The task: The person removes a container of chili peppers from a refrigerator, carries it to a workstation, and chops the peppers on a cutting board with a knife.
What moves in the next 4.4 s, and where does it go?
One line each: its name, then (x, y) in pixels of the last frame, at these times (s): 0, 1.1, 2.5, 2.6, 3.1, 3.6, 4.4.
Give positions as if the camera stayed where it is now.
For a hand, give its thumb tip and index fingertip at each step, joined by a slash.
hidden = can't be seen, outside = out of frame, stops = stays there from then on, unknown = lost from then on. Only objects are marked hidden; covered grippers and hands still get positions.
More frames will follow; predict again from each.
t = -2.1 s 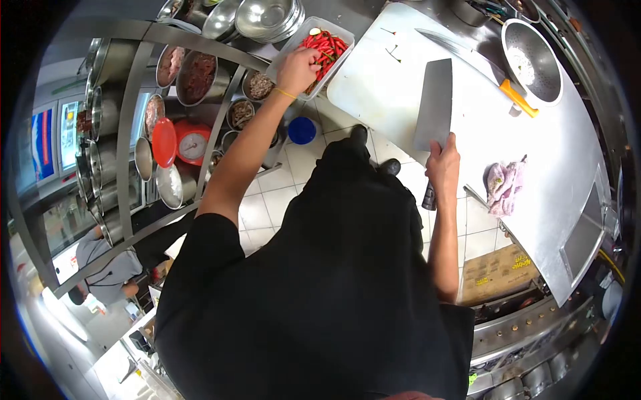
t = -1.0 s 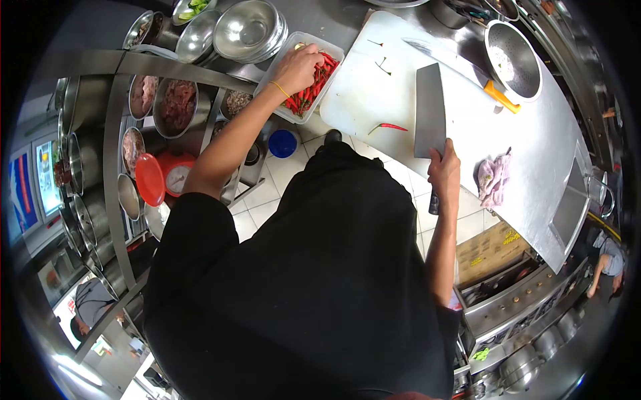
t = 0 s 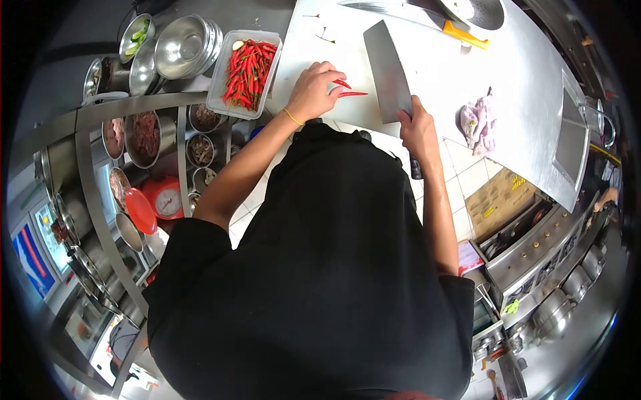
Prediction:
steel cleaver with dark handle: (390, 80) (377, 70) (387, 73) (385, 77) (384, 79) (383, 78) (380, 61)
red chili pepper: (351, 94) (368, 104) (379, 108) stops
red chili pepper: (340, 83) (365, 99) (378, 102) stops
left hand: (339, 85)/(343, 76) (363, 100)/(364, 97) (362, 101)/(368, 102) (364, 101)/(369, 102) (365, 100)/(367, 102) (369, 98)/(373, 95) (368, 102)/(373, 104)
right hand: (402, 109)/(408, 98) (386, 103)/(396, 98) (400, 105)/(409, 95) (396, 110)/(406, 99) (390, 106)/(399, 100) (395, 112)/(404, 104) (389, 93)/(399, 92)

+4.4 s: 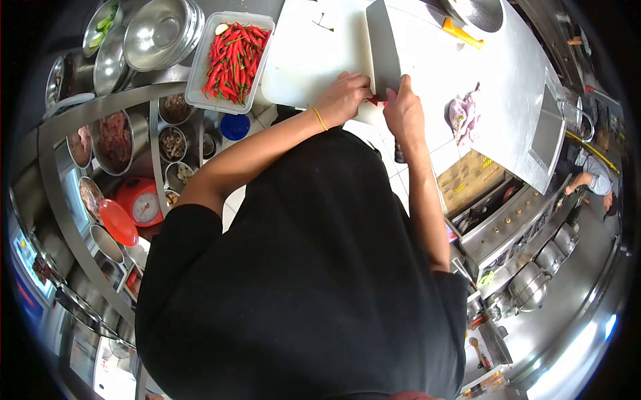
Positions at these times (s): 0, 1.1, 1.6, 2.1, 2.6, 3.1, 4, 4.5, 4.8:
steel cleaver with dark handle: (384, 56) (384, 65) (388, 57) (388, 57) (385, 59) (389, 56) (395, 70) (390, 63) (390, 61)
right hand: (390, 90)/(401, 89) (391, 99)/(402, 96) (394, 88)/(405, 83) (393, 87)/(404, 81) (393, 93)/(403, 88) (396, 86)/(407, 81) (400, 101)/(410, 97) (390, 91)/(402, 87) (390, 89)/(400, 86)

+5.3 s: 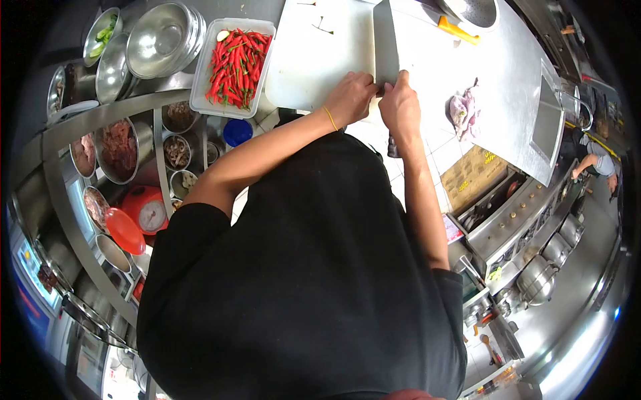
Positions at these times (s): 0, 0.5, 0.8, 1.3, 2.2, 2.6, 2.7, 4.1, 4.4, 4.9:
steel cleaver with dark handle: (386, 52) (425, 59) (386, 71) (384, 72) (390, 80) (404, 82) (404, 83) (430, 81) stops
left hand: (371, 92)/(374, 92) (310, 15)/(317, 11) (212, 54)/(214, 47) (230, 63)/(225, 62) (256, 44)/(261, 39) (233, 55)/(235, 50) (233, 54)/(233, 48) (377, 209)/(383, 213) (361, 257)/(364, 261) (357, 216)/(359, 213)
right hand: (388, 85)/(399, 81) (428, 93)/(431, 92) (394, 100)/(395, 95) (397, 101)/(398, 98) (404, 114)/(397, 111) (409, 119)/(417, 108) (409, 119)/(416, 108) (327, 227)/(319, 223) (291, 237)/(283, 227) (290, 293)/(287, 289)

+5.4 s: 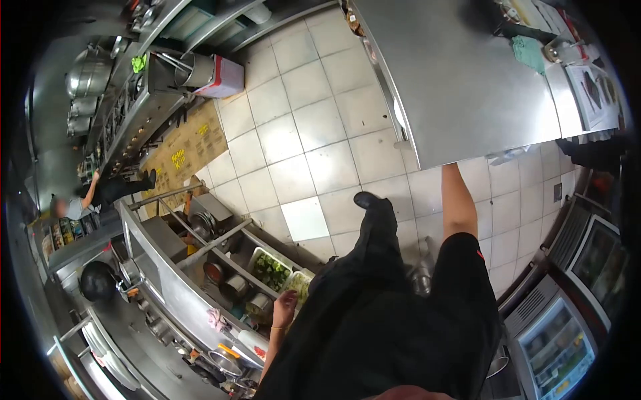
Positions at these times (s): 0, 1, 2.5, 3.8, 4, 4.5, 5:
steel cleaver with dark handle: (248, 351) (248, 351) (248, 351) (248, 351) (251, 353) (251, 359) (265, 368)
right hand: (443, 129)/(445, 131) (454, 128)/(458, 129) outside unknown

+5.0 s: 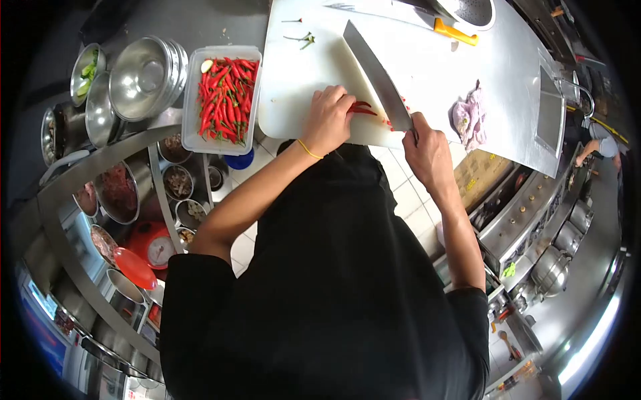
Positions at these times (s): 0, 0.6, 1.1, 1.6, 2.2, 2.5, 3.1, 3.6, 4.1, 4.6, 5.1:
steel cleaver with dark handle: (381, 82) (378, 82) (372, 69) (377, 81) (369, 61) (375, 77) (377, 74) (365, 58) (376, 84) (372, 62) (374, 71)
left hand: (351, 111)/(354, 102) (358, 114)/(360, 113) (360, 114)/(362, 113) (362, 113)/(360, 112) (362, 111)/(361, 110) (357, 111)/(357, 110) (353, 111)/(359, 106) (352, 109)/(360, 108) stops
right hand: (413, 130)/(414, 121) (402, 126)/(406, 112) (397, 113)/(402, 101) (396, 121)/(401, 105) (384, 97)/(393, 88) (392, 116)/(399, 104) (399, 111)/(406, 101) (382, 98)/(390, 91) (400, 128)/(405, 114) (393, 101)/(401, 91) (393, 109)/(401, 99)

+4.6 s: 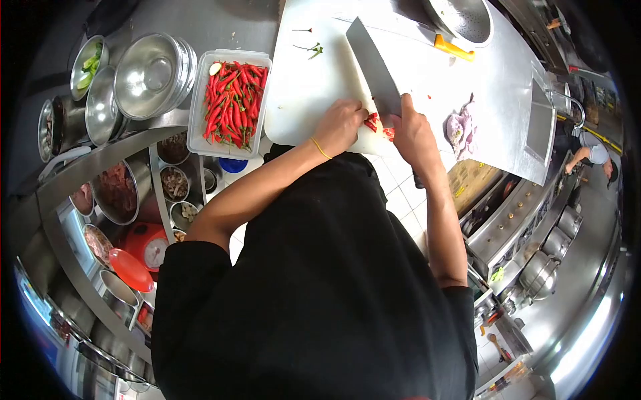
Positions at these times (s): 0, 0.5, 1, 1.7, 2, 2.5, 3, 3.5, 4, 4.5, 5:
right hand: (394, 114)/(403, 105) (395, 122)/(403, 113) (392, 116)/(400, 108) (386, 112)/(396, 103) (401, 109)/(411, 98) (393, 115)/(400, 107) (404, 118)/(411, 107) (393, 119)/(402, 110) (384, 115)/(393, 107) (385, 109)/(395, 102) (381, 113)/(391, 107)

